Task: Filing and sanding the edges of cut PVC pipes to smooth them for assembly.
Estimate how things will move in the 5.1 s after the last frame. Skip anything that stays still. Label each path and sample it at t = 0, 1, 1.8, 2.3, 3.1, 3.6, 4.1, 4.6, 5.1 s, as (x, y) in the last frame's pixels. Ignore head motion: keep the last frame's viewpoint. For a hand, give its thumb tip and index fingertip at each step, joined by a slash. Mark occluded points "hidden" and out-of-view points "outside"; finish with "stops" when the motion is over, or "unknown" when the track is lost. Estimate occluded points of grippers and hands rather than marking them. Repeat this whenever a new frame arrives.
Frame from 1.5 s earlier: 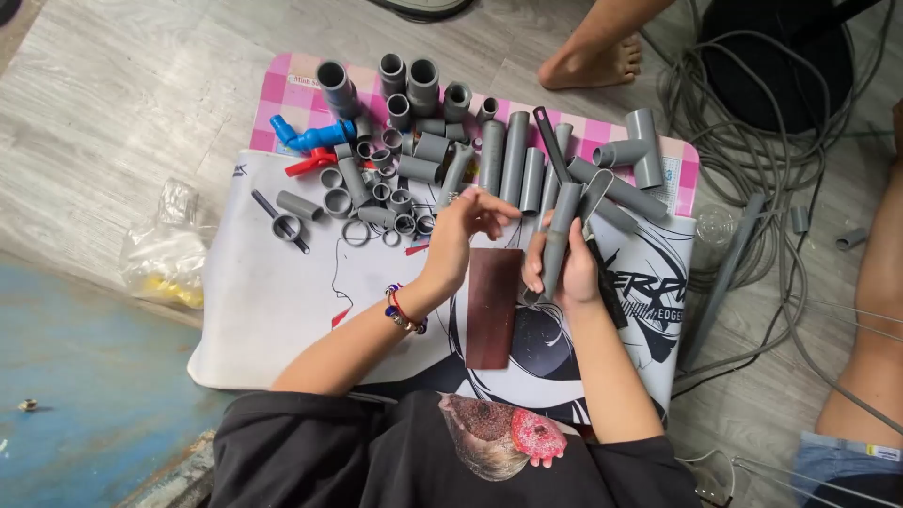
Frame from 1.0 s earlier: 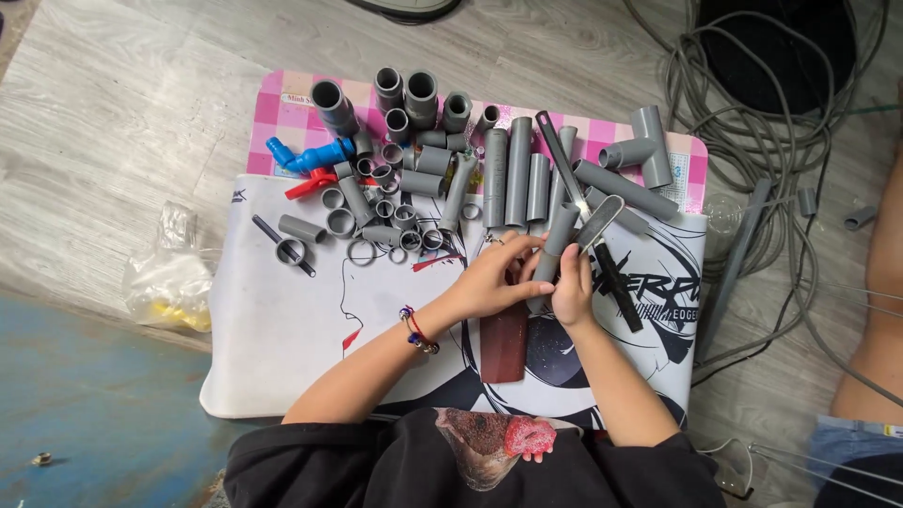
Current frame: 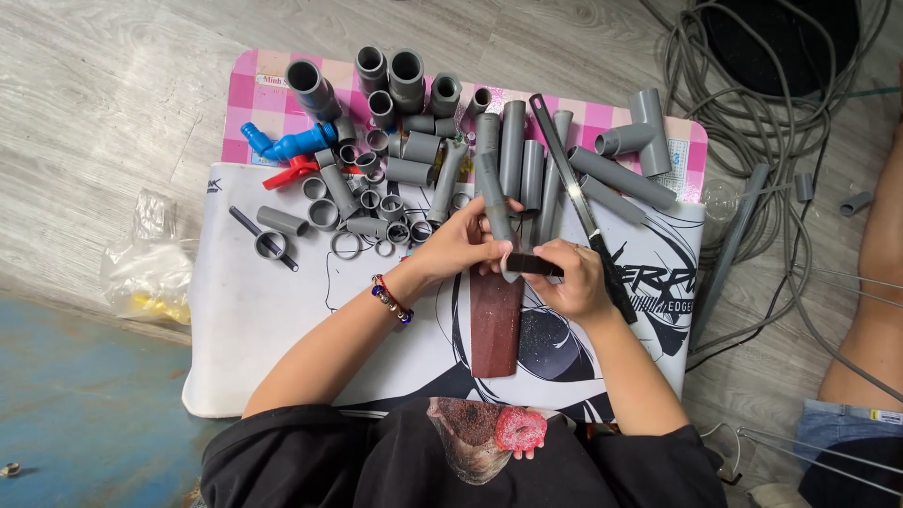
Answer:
grey PVC pipe with tapered end: (497, 212) (488, 202) (483, 214) (470, 209) stops
black nail file: (539, 265) (508, 277) (514, 270) (538, 259) (549, 246) (517, 268) (553, 248) (525, 260) (531, 272)
left hand: (510, 246)/(517, 204) (503, 232)/(501, 216) (513, 249)/(504, 231) (509, 238)/(497, 223) (507, 241)/(501, 227) stops
right hand: (524, 273)/(538, 249) (515, 278)/(515, 270) (511, 274)/(522, 268) (536, 256)/(546, 249) (541, 242)/(549, 240) (519, 265)/(531, 261) (545, 241)/(560, 240) (522, 258)/(535, 257) (517, 275)/(529, 263)

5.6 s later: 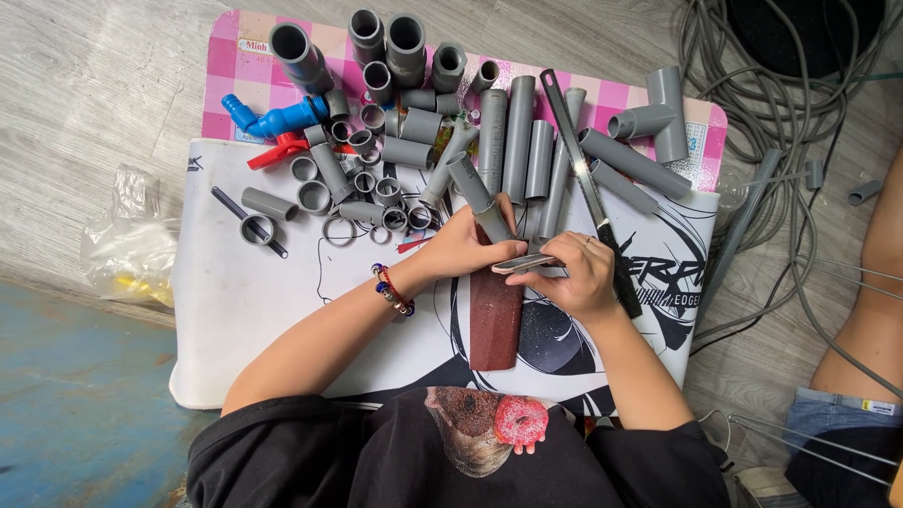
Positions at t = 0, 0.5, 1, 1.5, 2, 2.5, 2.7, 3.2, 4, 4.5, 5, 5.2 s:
grey PVC pipe with tapered end: (483, 206) (474, 201) (470, 208) (473, 206) (469, 200) (460, 214) (459, 211) (456, 215) (456, 214) (459, 223) stops
black nail file: (536, 262) (533, 271) (521, 260) (612, 222) (547, 273) (561, 264) (561, 265) (566, 262) (561, 272) (565, 268) (561, 262) (554, 262)
left hand: (517, 246)/(513, 235) (513, 227)/(507, 222) (514, 231)/(503, 223) (516, 234)/(506, 226) (494, 203)/(519, 199) (510, 219)/(519, 209) (511, 211)/(525, 200) (510, 219)/(523, 210) (512, 222)/(526, 213) (517, 229)/(523, 223) stops
right hand: (513, 273)/(545, 250) (531, 268)/(535, 253) (530, 258)/(537, 249) (611, 220)/(611, 224) (531, 257)/(547, 252) (544, 250)/(558, 249) (545, 246)/(559, 246) (553, 247)/(563, 243) (547, 253)/(560, 250) (551, 251)/(563, 247) (547, 248)/(557, 242) (543, 248)/(552, 242)

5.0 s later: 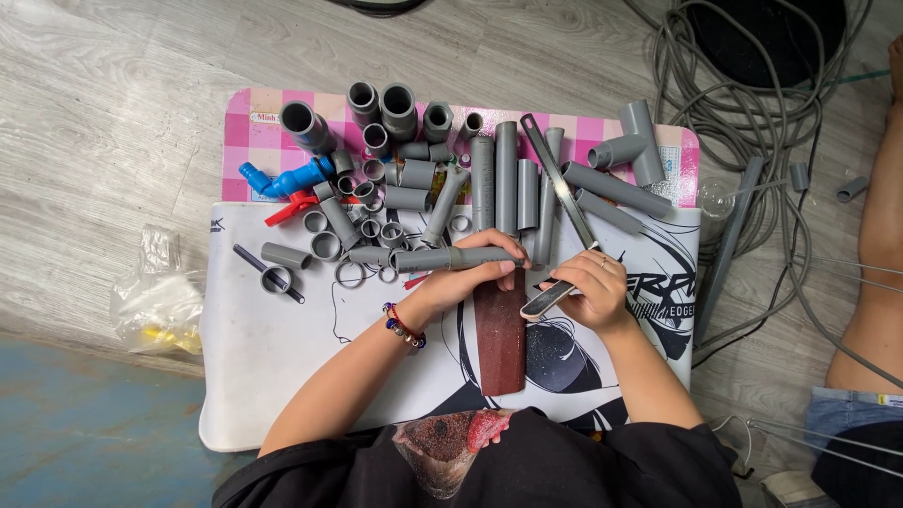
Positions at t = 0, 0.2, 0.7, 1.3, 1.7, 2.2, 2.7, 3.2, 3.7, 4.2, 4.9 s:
grey PVC pipe with tapered end: (454, 258) (460, 261) (464, 258) (479, 246) (481, 228) (476, 232) (474, 225) (488, 229) stops
black nail file: (555, 294) (548, 294) (545, 276) (535, 288) (519, 297) (538, 278) (590, 257) (543, 274) (533, 283) stops
left hand: (509, 263)/(517, 256) (514, 267)/(520, 258) (517, 272)/(523, 263) (519, 272)/(519, 268) (511, 254)/(515, 257) (520, 266)/(523, 254) (486, 227)/(513, 247) (508, 255)/(511, 266) (512, 266)/(518, 269) stops
right hand: (539, 283)/(550, 275) (536, 282)/(544, 275) (553, 282)/(537, 251) (540, 274)/(543, 270) (524, 292)/(525, 284) (541, 265)/(552, 264) (578, 241)/(587, 244) (546, 263)/(537, 262) (535, 277)/(536, 273) (538, 274)/(543, 266) (536, 279)/(537, 271)

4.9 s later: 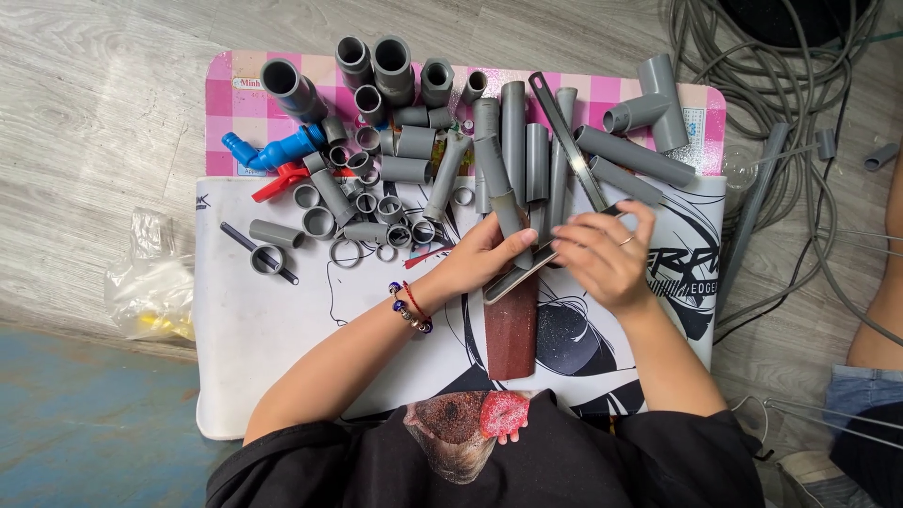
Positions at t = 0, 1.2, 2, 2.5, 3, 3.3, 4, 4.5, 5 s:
right hand: (550, 254)/(551, 245) (561, 248)/(566, 242) (547, 244)/(554, 241) (560, 240)/(567, 238) (538, 254)/(545, 253) (545, 248)/(555, 247) (538, 256)/(547, 250) (560, 241)/(573, 238) (545, 255)/(553, 253)

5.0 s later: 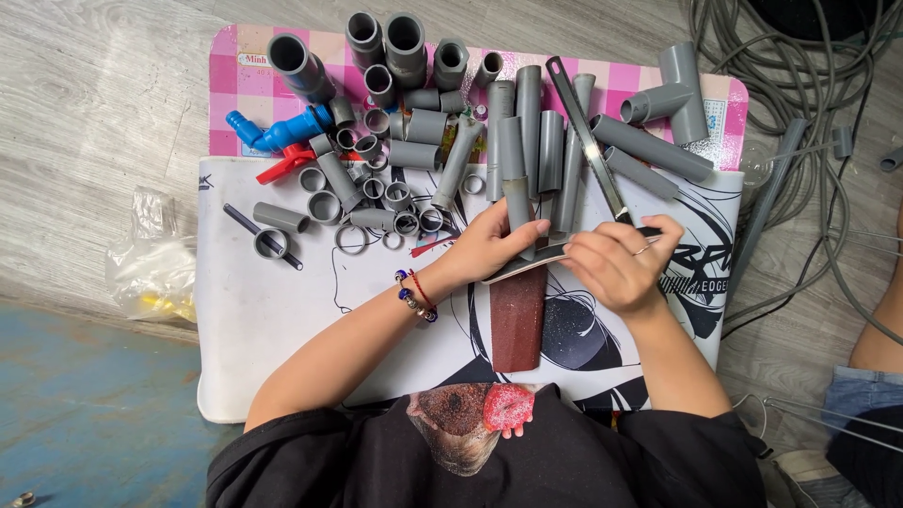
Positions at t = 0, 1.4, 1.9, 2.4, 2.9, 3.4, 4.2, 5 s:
grey PVC pipe with tapered end: (516, 185) (495, 204) (510, 206) (513, 202) (509, 198) (499, 207) stops
black nail file: (562, 253) (562, 255) (699, 199) (561, 267) (575, 257) (555, 250) (533, 277) (592, 238)
left hand: (539, 229)/(535, 229) (537, 241)/(538, 228) (553, 254)/(546, 246) (542, 245)/(543, 241) (536, 236)/(534, 240) (541, 244)/(544, 236) (546, 245)/(547, 234) (539, 252)/(539, 243)
right hand: (558, 248)/(566, 247) (564, 238)/(584, 248) (688, 208)/(712, 207) (530, 270)/(569, 248) (558, 241)/(579, 239) (568, 240)/(576, 230) (543, 272)/(561, 250) (613, 206)/(617, 224)

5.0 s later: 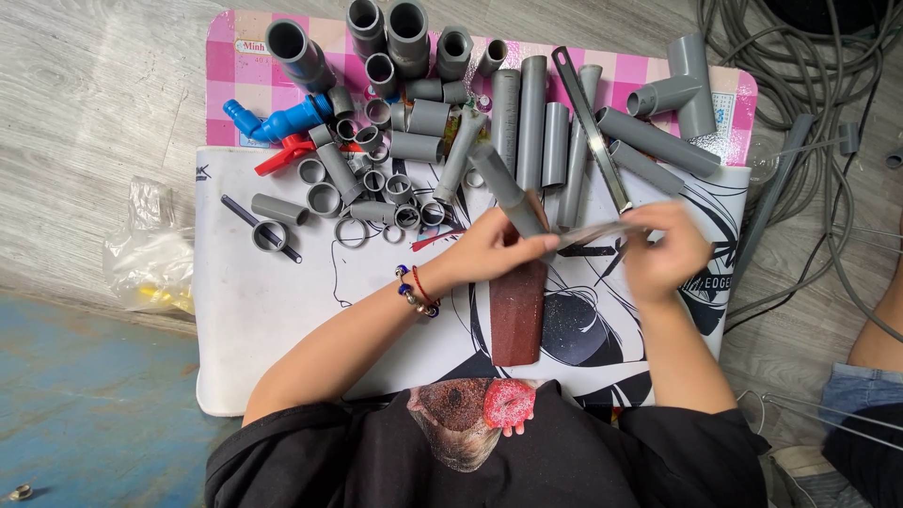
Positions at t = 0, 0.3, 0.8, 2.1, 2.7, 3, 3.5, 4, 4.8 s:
grey PVC pipe with tapered end: (511, 198) (523, 198) (486, 174) (474, 217) (543, 266) (538, 265) (530, 259) (530, 270) (553, 256)
black nail file: (600, 233) (629, 241) (587, 265) (632, 163) (598, 176) stops
reddish-brown sandpaper: (516, 305) (516, 305) (516, 305) (460, 267) (451, 266) (462, 271) (459, 271) (457, 271) (449, 266)
left hand: (545, 246)/(544, 237) (550, 237)/(548, 239) (521, 206)/(520, 211) (480, 270)/(469, 260) (481, 280)/(441, 273) (468, 313)/(443, 269) (462, 298)/(446, 257) (464, 297)/(450, 255) (490, 293)/(460, 262)
right hand: (622, 201)/(624, 219) (567, 279)/(595, 239) (558, 260)/(581, 246) (615, 198)/(634, 187) (557, 277)/(549, 255) (557, 277)/(550, 254) (543, 264)/(544, 262) (542, 278)/(549, 274) (562, 278)/(577, 247)

